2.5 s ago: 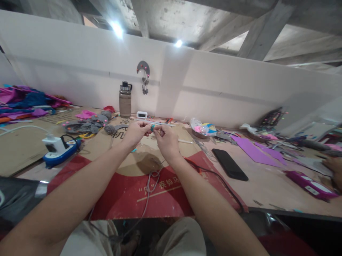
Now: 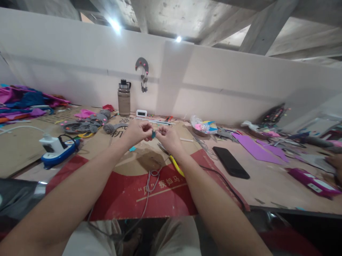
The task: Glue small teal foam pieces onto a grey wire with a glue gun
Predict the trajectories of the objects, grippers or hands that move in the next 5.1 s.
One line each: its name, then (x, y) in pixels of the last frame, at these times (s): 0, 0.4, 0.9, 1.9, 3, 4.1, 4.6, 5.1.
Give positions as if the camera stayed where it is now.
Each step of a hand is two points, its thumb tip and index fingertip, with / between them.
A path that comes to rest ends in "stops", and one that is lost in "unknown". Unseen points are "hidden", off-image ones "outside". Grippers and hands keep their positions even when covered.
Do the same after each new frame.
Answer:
small teal foam piece: (153, 134) (155, 133) (154, 135) (155, 138) (157, 135) (140, 116) stops
grey wire: (153, 173) (153, 172) (153, 172) (153, 173) (153, 173) (143, 173) stops
blue glue gun: hidden hidden hidden hidden hidden (167, 139) (171, 126) (164, 116)
left hand: (152, 131)/(154, 132) (154, 126)/(155, 131) (155, 128)/(155, 132) (158, 135)/(157, 134) (156, 134)/(159, 134) (138, 113)/(138, 114) stops
right hand: (156, 132)/(156, 134) (159, 131)/(159, 132) (157, 132)/(158, 134) (158, 133)/(157, 135) (160, 127)/(160, 132) (169, 135)/(173, 138) (169, 135)/(168, 134) (162, 127)/(162, 124)

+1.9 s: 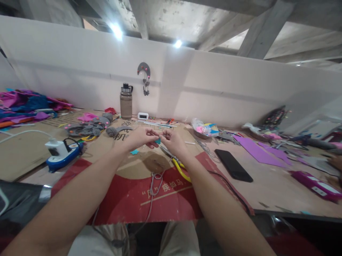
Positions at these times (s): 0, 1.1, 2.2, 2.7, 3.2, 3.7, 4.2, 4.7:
small teal foam piece: (158, 142) (160, 138) (143, 120) stops
grey wire: (156, 176) (156, 176) (146, 176) stops
blue glue gun: hidden hidden (169, 141) (173, 129) (167, 120) (163, 122) stops
left hand: (161, 138)/(160, 137) (159, 137)/(162, 137) (141, 117)/(141, 117) (141, 117)/(140, 117) (143, 117)/(142, 117) stops
right hand: (161, 136)/(160, 138) (163, 130)/(163, 136) (172, 138)/(175, 141) (171, 138)/(170, 137) (165, 131)/(165, 127) (163, 132)/(162, 128) stops

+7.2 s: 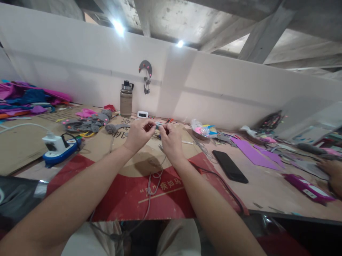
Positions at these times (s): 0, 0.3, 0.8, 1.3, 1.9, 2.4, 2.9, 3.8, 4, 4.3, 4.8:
small teal foam piece: (158, 127) (159, 128) (160, 129) (160, 130) (161, 132) (161, 134) (161, 134) (157, 130) (158, 130) (158, 131) (160, 133)
left hand: (155, 127)/(157, 126) (156, 131)/(159, 127) (160, 130)/(161, 131) (160, 129)/(163, 128) (161, 132)/(163, 129) (162, 133)/(164, 132) (161, 131)/(161, 131) (157, 128)/(157, 128) (158, 128)/(158, 129) (159, 128)/(157, 128) (158, 125)/(159, 128)

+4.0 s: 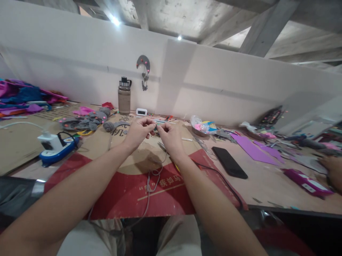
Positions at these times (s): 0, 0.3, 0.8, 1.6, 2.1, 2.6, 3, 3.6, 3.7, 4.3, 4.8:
right hand: (158, 126)/(158, 132) (158, 124)/(160, 125) (161, 125)/(162, 129) (161, 125)/(162, 128) (163, 123)/(163, 125) stops

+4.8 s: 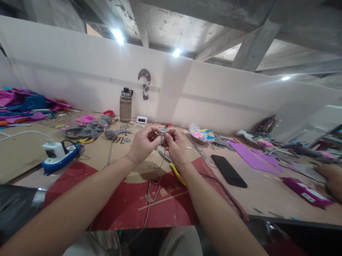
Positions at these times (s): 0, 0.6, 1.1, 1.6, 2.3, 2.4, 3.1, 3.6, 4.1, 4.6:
small teal foam piece: (162, 134) (162, 132) (160, 133) (159, 133) (156, 130) (150, 126) (145, 122) stops
blue glue gun: hidden hidden hidden hidden hidden hidden (166, 144) (176, 123) (163, 126) (162, 127)
left hand: (162, 138)/(161, 133) (161, 134)/(162, 133) (161, 136)/(161, 136) (159, 131)/(158, 132) (155, 128)/(153, 129) (149, 124)/(146, 125) (143, 121)/(142, 122) stops
right hand: (165, 134)/(166, 134) (164, 133)/(163, 134) (161, 135)/(161, 136) (163, 135)/(163, 134) (159, 136)/(155, 136) (155, 139)/(150, 138) (168, 152)/(170, 149) (172, 133)/(172, 127) (162, 136)/(161, 130) (161, 137)/(159, 131)

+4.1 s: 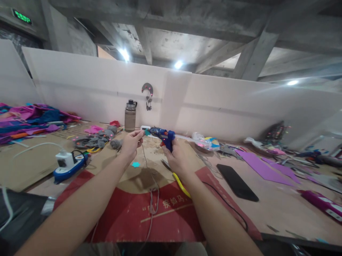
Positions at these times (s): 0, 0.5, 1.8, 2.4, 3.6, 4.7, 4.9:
small teal foam piece: (148, 132) (148, 132) (147, 132) (148, 132) (154, 136) (161, 138) (161, 139)
blue glue gun: (165, 136) (164, 137) (164, 137) (165, 137) (169, 151) hidden hidden
left hand: (146, 132)/(145, 132) (147, 131)/(146, 132) (146, 131)/(145, 132) (146, 131)/(146, 132) (151, 136)/(152, 135) (159, 138)/(160, 139) (159, 139)/(160, 140)
right hand: (165, 145)/(163, 139) (164, 146)/(162, 140) (164, 146)/(163, 140) (164, 146)/(164, 139) (172, 145)/(173, 148) (162, 140)/(161, 141) (163, 140)/(161, 141)

